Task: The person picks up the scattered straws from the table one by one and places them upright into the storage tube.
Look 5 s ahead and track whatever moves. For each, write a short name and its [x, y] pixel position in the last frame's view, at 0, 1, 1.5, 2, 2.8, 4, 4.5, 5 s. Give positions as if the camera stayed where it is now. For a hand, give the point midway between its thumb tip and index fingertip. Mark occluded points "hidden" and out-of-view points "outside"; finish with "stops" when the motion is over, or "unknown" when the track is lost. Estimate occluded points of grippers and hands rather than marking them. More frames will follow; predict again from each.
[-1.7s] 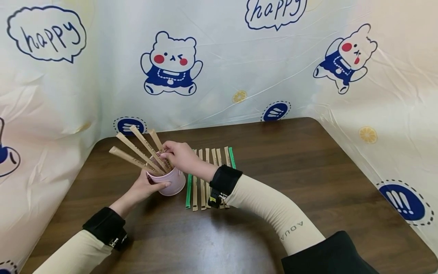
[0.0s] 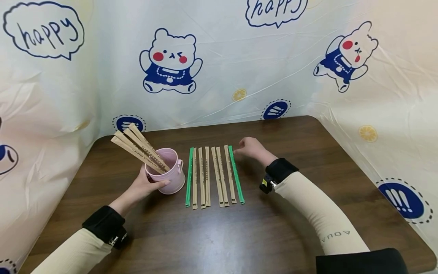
green wrapped straw: [237, 175] [237, 175] [240, 170] [242, 170] [234, 159] [237, 129] [223, 122] [198, 117]
right hand: [231, 150] [228, 164] [227, 164] [231, 160] [225, 149] [229, 122] [216, 115] [189, 111]

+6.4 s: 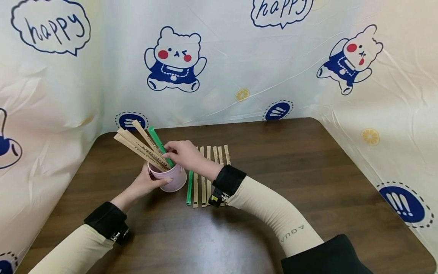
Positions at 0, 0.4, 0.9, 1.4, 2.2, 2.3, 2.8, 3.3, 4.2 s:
green wrapped straw: [161, 148] [143, 152] stops
brown paper-wrapped straw: [227, 157] [227, 157] [227, 157] [227, 157] [231, 173] [231, 173] [233, 171] [235, 161] [223, 125]
right hand: [156, 154] [162, 149] [198, 134] [218, 149] [222, 162] [222, 162] [223, 162] [225, 153] [211, 120]

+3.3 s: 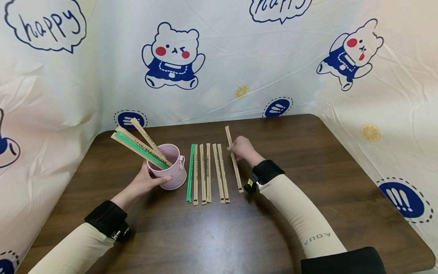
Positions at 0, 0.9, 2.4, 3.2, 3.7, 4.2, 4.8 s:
brown paper-wrapped straw: [234, 159] [222, 123] [158, 132] [159, 145] [149, 145] hidden hidden
right hand: [224, 151] [210, 118] [147, 135] [155, 153] [165, 142] [197, 134] [217, 150]

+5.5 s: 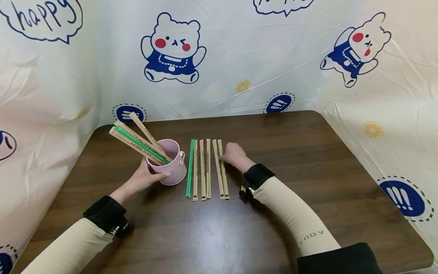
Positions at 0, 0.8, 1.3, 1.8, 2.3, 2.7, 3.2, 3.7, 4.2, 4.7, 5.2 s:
brown paper-wrapped straw: [223, 170] [227, 165] [225, 140] [207, 109] [183, 109] [170, 120] [159, 138] [145, 144] hidden hidden hidden
right hand: [218, 158] [219, 154] [217, 130] [199, 103] [173, 106] [160, 119] [155, 144] [155, 149] [183, 134] [212, 151] [212, 162]

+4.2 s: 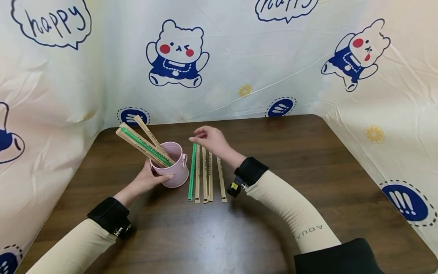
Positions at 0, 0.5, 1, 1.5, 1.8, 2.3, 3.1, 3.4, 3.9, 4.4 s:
brown paper-wrapped straw: [220, 173] [220, 173] [220, 172] [222, 171] [224, 168] [222, 162] [215, 121] [203, 107] [174, 112] [167, 128]
right hand: [186, 137] [214, 154] [214, 165] [215, 163] [217, 160] [213, 152] [207, 114] [195, 105] [165, 111] [159, 130]

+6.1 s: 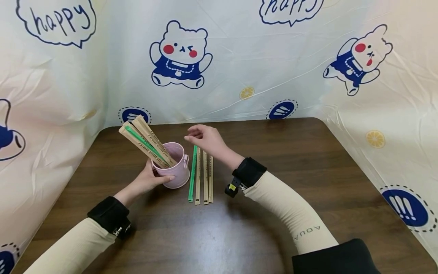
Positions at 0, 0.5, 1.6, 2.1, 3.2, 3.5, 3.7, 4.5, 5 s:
brown paper-wrapped straw: [211, 174] [211, 174] [213, 172] [217, 169] [209, 115] [196, 106] [186, 107] [170, 137] [168, 143]
right hand: [180, 136] [202, 145] [207, 161] [207, 159] [197, 107] [182, 101] [173, 103] [161, 140] [161, 150]

